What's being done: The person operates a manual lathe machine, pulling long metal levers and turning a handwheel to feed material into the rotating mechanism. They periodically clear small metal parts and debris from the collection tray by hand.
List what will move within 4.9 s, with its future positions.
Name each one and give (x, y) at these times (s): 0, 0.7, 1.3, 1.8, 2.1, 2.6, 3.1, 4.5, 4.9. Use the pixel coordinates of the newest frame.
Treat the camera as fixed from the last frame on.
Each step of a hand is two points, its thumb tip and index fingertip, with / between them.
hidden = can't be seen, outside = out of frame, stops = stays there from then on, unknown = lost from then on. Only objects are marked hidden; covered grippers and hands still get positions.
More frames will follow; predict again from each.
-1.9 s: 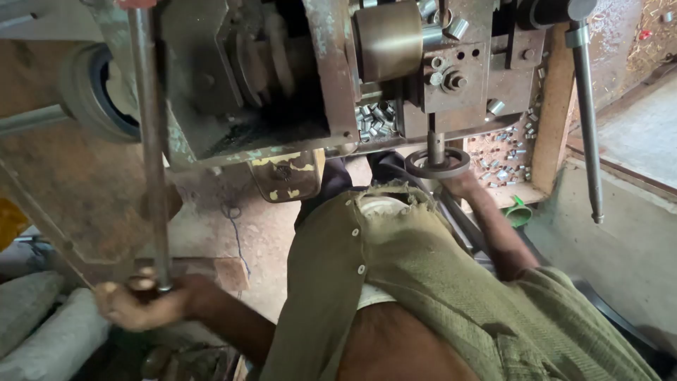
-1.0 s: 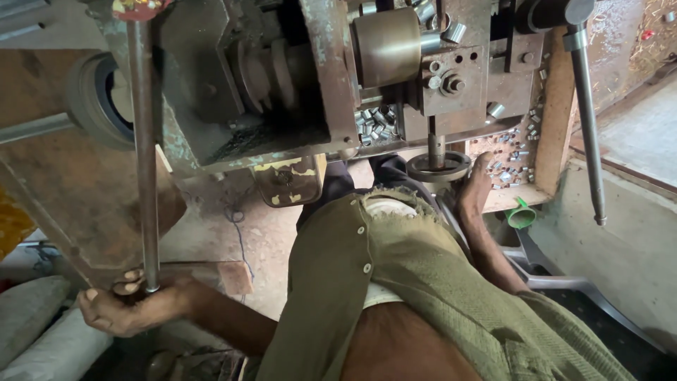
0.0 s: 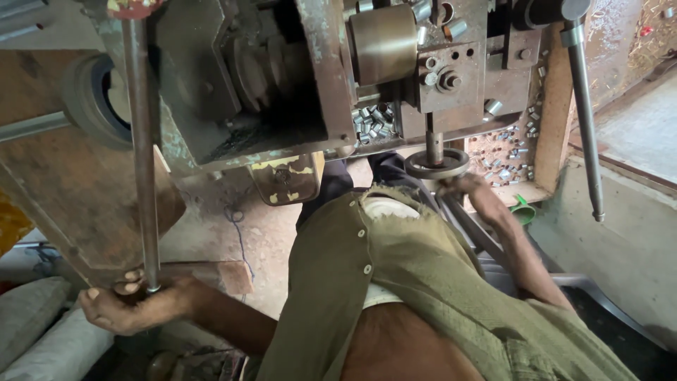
left hand: (126, 276)/(98, 288) (116, 283)/(113, 278) (103, 294)/(98, 278) (122, 278)/(109, 283) (109, 290)/(99, 285) (151, 276)/(118, 294) (92, 306)/(110, 282) (102, 290)/(82, 280) (141, 273)/(113, 290)
right hand: (450, 183)/(438, 187) (443, 178)/(435, 171) (488, 150)/(456, 173) (472, 156)/(453, 174) (416, 167)/(413, 159) (420, 167)/(411, 162) (432, 171)/(430, 166) (432, 170)/(427, 169) (413, 174)/(409, 168)

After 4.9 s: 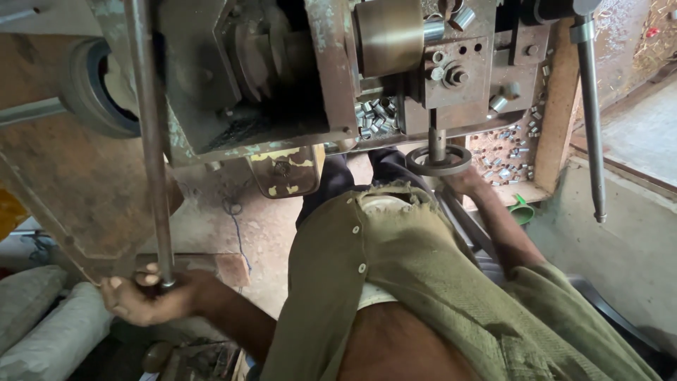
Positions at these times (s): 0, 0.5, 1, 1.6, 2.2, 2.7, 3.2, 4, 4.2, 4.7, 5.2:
left hand: (145, 266)/(117, 282) (92, 292)/(84, 274) (125, 282)/(108, 273) (123, 278)/(127, 276) (134, 268)/(104, 282) (125, 276)/(110, 273) (103, 280)/(113, 278) (125, 265)/(109, 276) (105, 280)/(98, 275) (146, 267)/(115, 284) (88, 292)/(101, 270)
right hand: (419, 171)/(414, 164) (443, 169)/(441, 166) (491, 148)/(461, 170) (469, 158)/(451, 176) (414, 183)/(409, 177) (435, 183)/(428, 182) (479, 158)/(448, 165) (446, 168)/(436, 176) (428, 163)/(428, 160) (426, 173)/(418, 159) (435, 170)/(434, 161)

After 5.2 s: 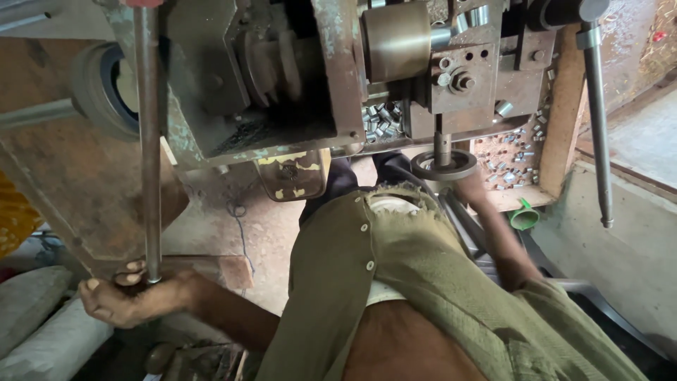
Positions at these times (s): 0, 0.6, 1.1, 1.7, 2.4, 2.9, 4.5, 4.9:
left hand: (97, 292)/(109, 270) (114, 279)/(118, 272) (135, 269)/(103, 284) (142, 266)/(109, 281) (122, 278)/(106, 279) (125, 265)/(93, 281) (128, 268)/(97, 283) (124, 266)/(87, 284)
right hand: (438, 174)/(438, 166) (497, 153)/(462, 174) (489, 156)/(465, 181) (438, 192)/(428, 191) (451, 171)/(445, 164) (494, 155)/(461, 176) (424, 174)/(411, 170) (422, 180)/(418, 173)

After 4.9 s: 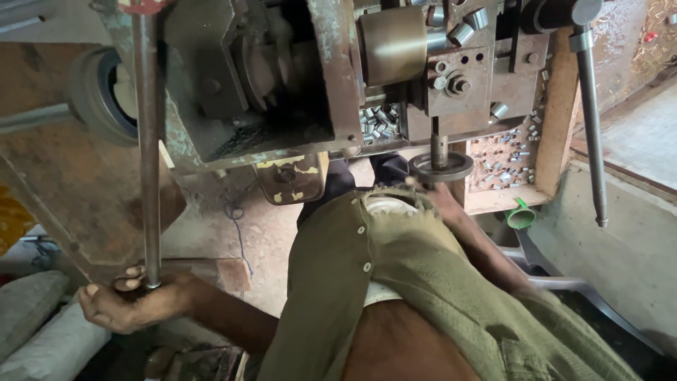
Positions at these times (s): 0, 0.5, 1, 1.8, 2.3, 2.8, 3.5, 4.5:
left hand: (125, 269)/(88, 287) (132, 268)/(98, 284) (136, 268)/(104, 284) (149, 266)/(114, 283) (124, 268)/(87, 285) (132, 265)/(93, 281) (130, 269)/(100, 282) (125, 270)/(90, 283)
right hand: (424, 181)/(420, 174) (499, 157)/(469, 182) (457, 171)/(448, 171) (434, 169)/(422, 165) (423, 174)/(422, 165) (501, 157)/(473, 183) (419, 172)/(416, 177) (447, 183)/(437, 182)

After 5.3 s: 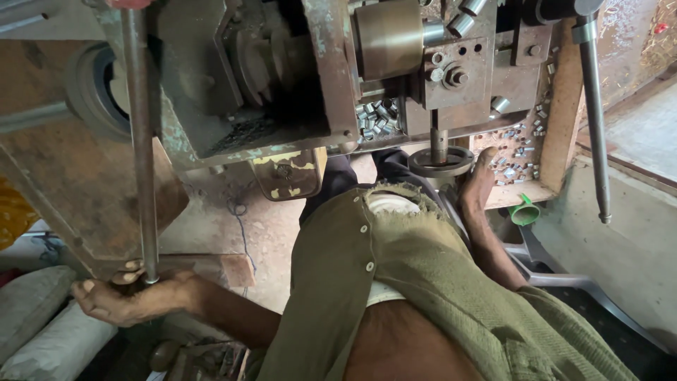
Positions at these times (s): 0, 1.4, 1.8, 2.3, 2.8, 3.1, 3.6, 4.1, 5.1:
long metal lever with red top: (143, 145) (160, 146) (144, 146) (146, 146) (144, 144) (145, 143) (154, 145) (145, 145) (142, 146)
left hand: (90, 291)/(91, 269) (155, 272)/(119, 297) (97, 295)/(85, 278) (90, 300)/(78, 279) (94, 296)/(81, 275) (128, 284)/(93, 282) (152, 267)/(111, 295) (133, 269)/(95, 287) (91, 297)/(83, 277)
right hand: (494, 152)/(469, 179) (432, 174)/(423, 166) (452, 172)/(444, 168) (494, 155)/(458, 170) (494, 153)/(462, 166) (412, 171)/(410, 162) (424, 174)/(416, 165) (445, 175)/(442, 173) (496, 150)/(462, 171)

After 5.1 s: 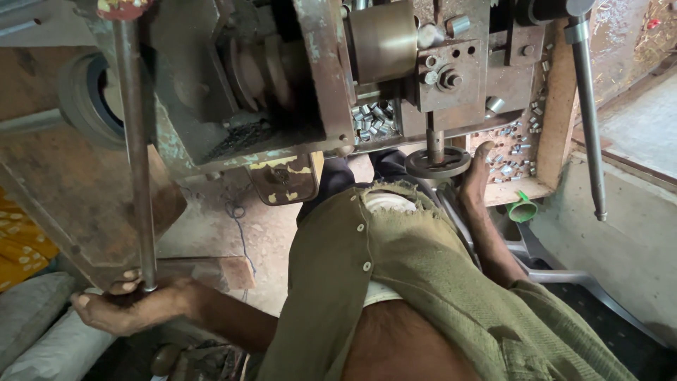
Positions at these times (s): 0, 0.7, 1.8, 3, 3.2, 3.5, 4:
left hand: (89, 303)/(81, 283) (136, 275)/(99, 297) (93, 301)/(80, 280) (122, 275)/(90, 291) (146, 270)/(106, 302) (118, 282)/(84, 288) (122, 278)/(93, 283)
right hand: (493, 147)/(459, 168) (425, 183)/(421, 177) (478, 153)/(445, 169) (432, 185)/(423, 181) (425, 169)/(414, 162) (424, 181)/(418, 173) (445, 160)/(430, 168)

